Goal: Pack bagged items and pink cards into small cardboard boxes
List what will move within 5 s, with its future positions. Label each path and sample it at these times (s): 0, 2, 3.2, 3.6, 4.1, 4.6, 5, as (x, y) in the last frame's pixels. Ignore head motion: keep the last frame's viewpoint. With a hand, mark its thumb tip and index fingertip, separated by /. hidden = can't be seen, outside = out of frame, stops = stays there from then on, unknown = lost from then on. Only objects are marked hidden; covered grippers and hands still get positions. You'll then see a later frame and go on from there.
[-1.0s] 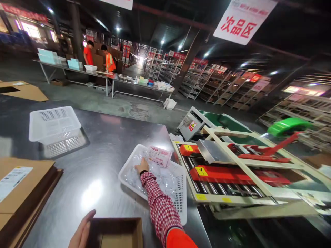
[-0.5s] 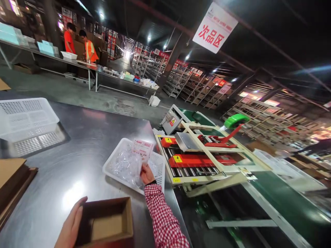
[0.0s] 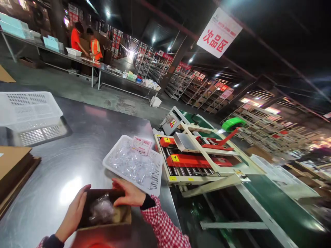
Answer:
small brown cardboard box: (104, 209) (111, 205) (112, 203) (122, 215) (128, 232) (131, 237) (128, 244)
pink printed card: (141, 145) (141, 145) (142, 144) (135, 202) (121, 235) (139, 244) (139, 244)
left hand: (87, 193)/(90, 186) (92, 189)/(95, 184) (95, 184)/(98, 182) (108, 191)/(110, 189) (114, 213)/(116, 204) (123, 217)/(114, 198) (112, 221)/(111, 212)
right hand: (119, 196)/(116, 175) (146, 159)/(148, 156) (150, 140)/(149, 140) (154, 203)/(145, 200) outside/(118, 244) (157, 245)/(146, 210) (137, 244)/(146, 210)

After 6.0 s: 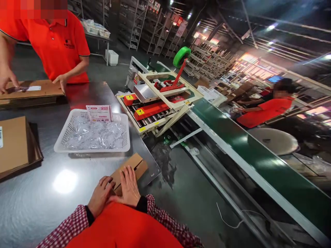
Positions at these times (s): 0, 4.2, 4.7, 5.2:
small brown cardboard box: hidden (141, 142) (130, 160) (113, 186)
right hand: (111, 197)/(119, 171) (160, 150)/(156, 144) unknown

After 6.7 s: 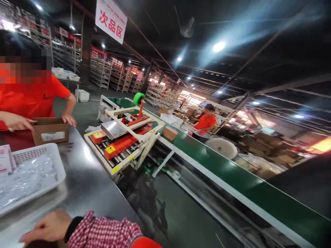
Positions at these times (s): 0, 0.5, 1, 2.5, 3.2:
small brown cardboard box: (47, 245) hidden hidden outside outside
clear plastic bagged item: hidden hidden (48, 168) outside hidden
right hand: outside/(28, 246) (20, 183)/(29, 176) (42, 165)/(44, 162) (21, 200)/(11, 195) outside

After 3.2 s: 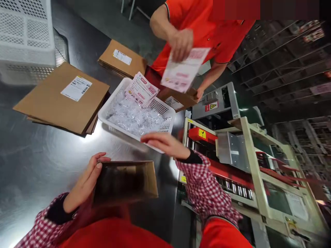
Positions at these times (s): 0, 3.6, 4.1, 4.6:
small brown cardboard box: (126, 182) hidden hidden outside
left hand: (99, 164)/(104, 156) (301, 207)/(308, 202) (325, 227)/(325, 223) outside

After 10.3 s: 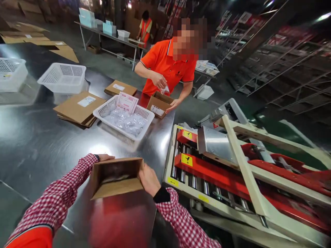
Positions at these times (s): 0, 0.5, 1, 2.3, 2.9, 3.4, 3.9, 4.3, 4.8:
small brown cardboard box: (118, 178) (120, 173) (113, 172) (120, 165) (119, 163) (121, 164) (117, 152) (118, 163) (118, 214)
pink printed card: hidden hidden hidden hidden (123, 99) (123, 99) (129, 97) (126, 97) (116, 199)
left hand: (115, 153)/(111, 157) (103, 159)/(105, 153) (102, 158)/(106, 157) (104, 152)/(108, 153) (104, 150)/(108, 152) (105, 153)/(109, 155) (105, 153)/(112, 156) (104, 151)/(108, 153) (110, 183)/(114, 186)
right hand: (142, 171)/(140, 169) (141, 165)/(141, 158) unknown

